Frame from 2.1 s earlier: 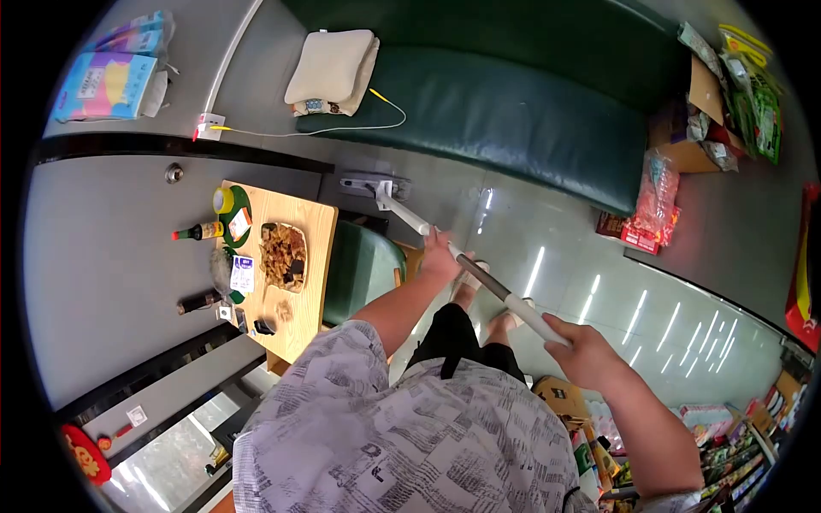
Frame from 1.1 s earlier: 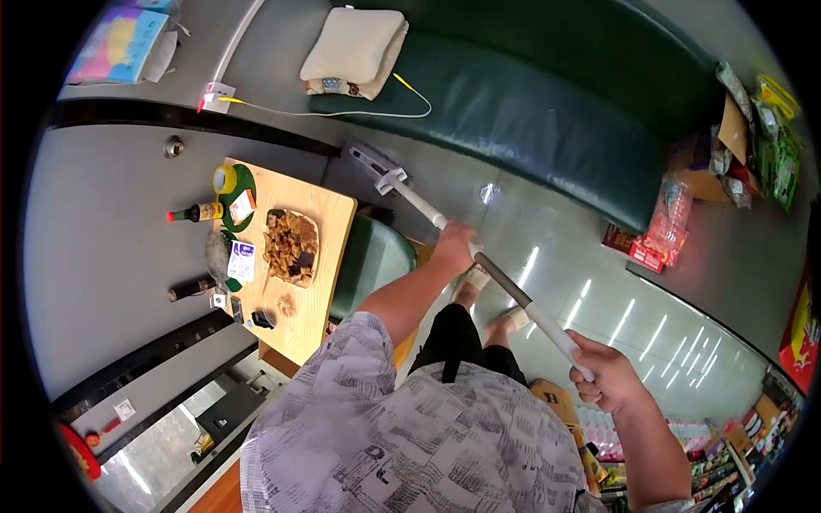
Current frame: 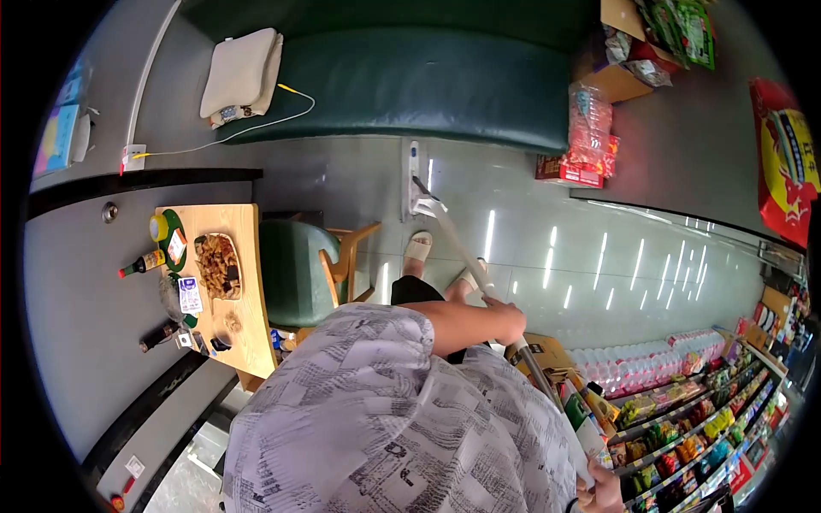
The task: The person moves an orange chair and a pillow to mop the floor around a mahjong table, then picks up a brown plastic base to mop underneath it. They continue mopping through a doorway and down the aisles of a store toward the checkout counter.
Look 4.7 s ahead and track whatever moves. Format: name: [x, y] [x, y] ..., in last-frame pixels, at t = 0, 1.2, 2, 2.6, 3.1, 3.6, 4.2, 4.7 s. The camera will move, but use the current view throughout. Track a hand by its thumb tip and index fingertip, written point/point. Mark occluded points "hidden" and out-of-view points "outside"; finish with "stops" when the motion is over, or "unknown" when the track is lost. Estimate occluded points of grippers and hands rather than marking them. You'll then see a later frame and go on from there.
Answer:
white flat mop: [480, 273] [463, 292] [438, 164] [441, 121] [538, 206] [616, 349] [615, 426] [660, 394]
left hand: [498, 337]/[504, 330] [153, 359]/[141, 294] [206, 60]/[209, 38] outside [407, 77]/[406, 68] [581, 294]/[558, 274] [575, 428]/[559, 409] [642, 313]/[634, 301]
right hand: [597, 464]/[585, 475] [320, 312]/[340, 241] [533, 365]/[534, 362] [509, 377]/[510, 384] [515, 345]/[515, 346] [511, 403]/[503, 395] [554, 448]/[551, 439] [614, 426]/[608, 422]

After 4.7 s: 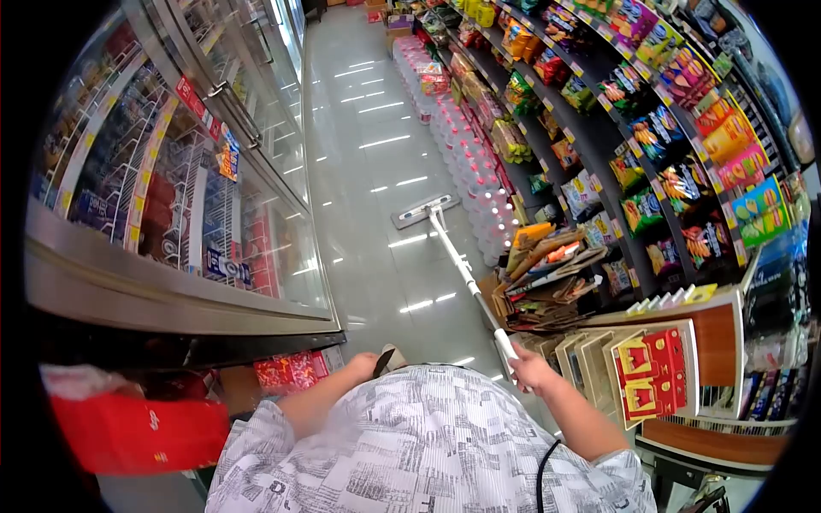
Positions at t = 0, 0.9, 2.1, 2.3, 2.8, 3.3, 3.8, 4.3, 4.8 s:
white flat mop: [463, 269] [432, 120] [378, 46] [376, 30] [360, 13] [352, 0] outside outside outside
left hand: [389, 360]/[384, 364] [347, 275]/[343, 284] [335, 95]/[332, 100] [310, 104]/[306, 111] [309, 75]/[307, 82] [322, 15]/[320, 20] [307, 31]/[305, 36] [314, 1]/[312, 4] outside
right hand: [510, 363]/[513, 346] [479, 166]/[478, 163] [400, 66]/[405, 66] [395, 44]/[401, 47] [374, 20]/[379, 23] [361, 5]/[366, 8] outside outside outside

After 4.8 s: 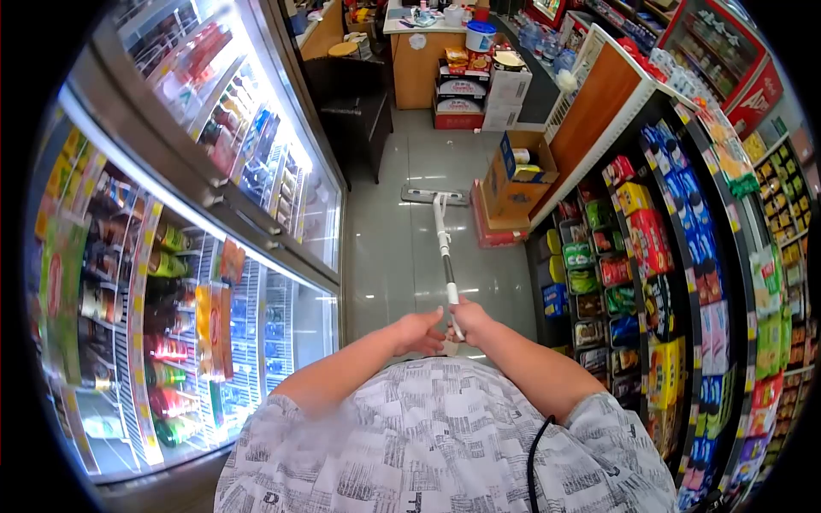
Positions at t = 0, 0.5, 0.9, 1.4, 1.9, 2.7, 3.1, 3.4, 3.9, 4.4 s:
white flat mop: [444, 242] [412, 149] [403, 95] [408, 75] [413, 61] [428, 51] [413, 59] [414, 68] [443, 62] [487, 66]
left hand: [440, 308]/[443, 327] [383, 198]/[386, 199] [359, 123]/[360, 127] [352, 67]/[341, 75] [356, 39]/[352, 39] [376, 25]/[378, 25] [361, 32]/[358, 34] [360, 42]/[356, 47] [391, 41]/[388, 44] [444, 55]/[439, 56]
right hand: [449, 307]/[448, 298] [398, 193]/[396, 203] [471, 182]/[467, 190] [475, 124]/[474, 132] [483, 119]/[481, 127] [467, 105]/[468, 115] [474, 109]/[474, 119] [482, 112]/[482, 123] [481, 121]/[480, 132] [487, 128]/[488, 139]

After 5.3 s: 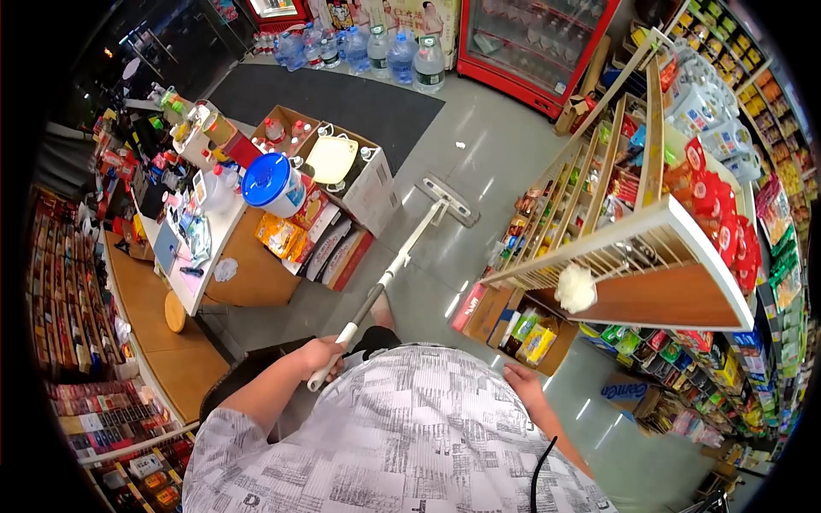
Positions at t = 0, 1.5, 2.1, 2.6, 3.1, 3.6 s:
white flat mop: [396, 265] [510, 69] [531, 85] [487, 80] [437, 68] hidden
left hand: [345, 344]/[349, 343] [482, 19]/[478, 34] [392, 76]/[388, 82] [322, 56]/[316, 63] [271, 78]/[273, 81] [273, 75]/[272, 83]
right hand: [505, 371]/[505, 364] [516, 53]/[518, 58] [586, 80]/[586, 95] [570, 62]/[566, 76] [467, 49]/[474, 57] outside

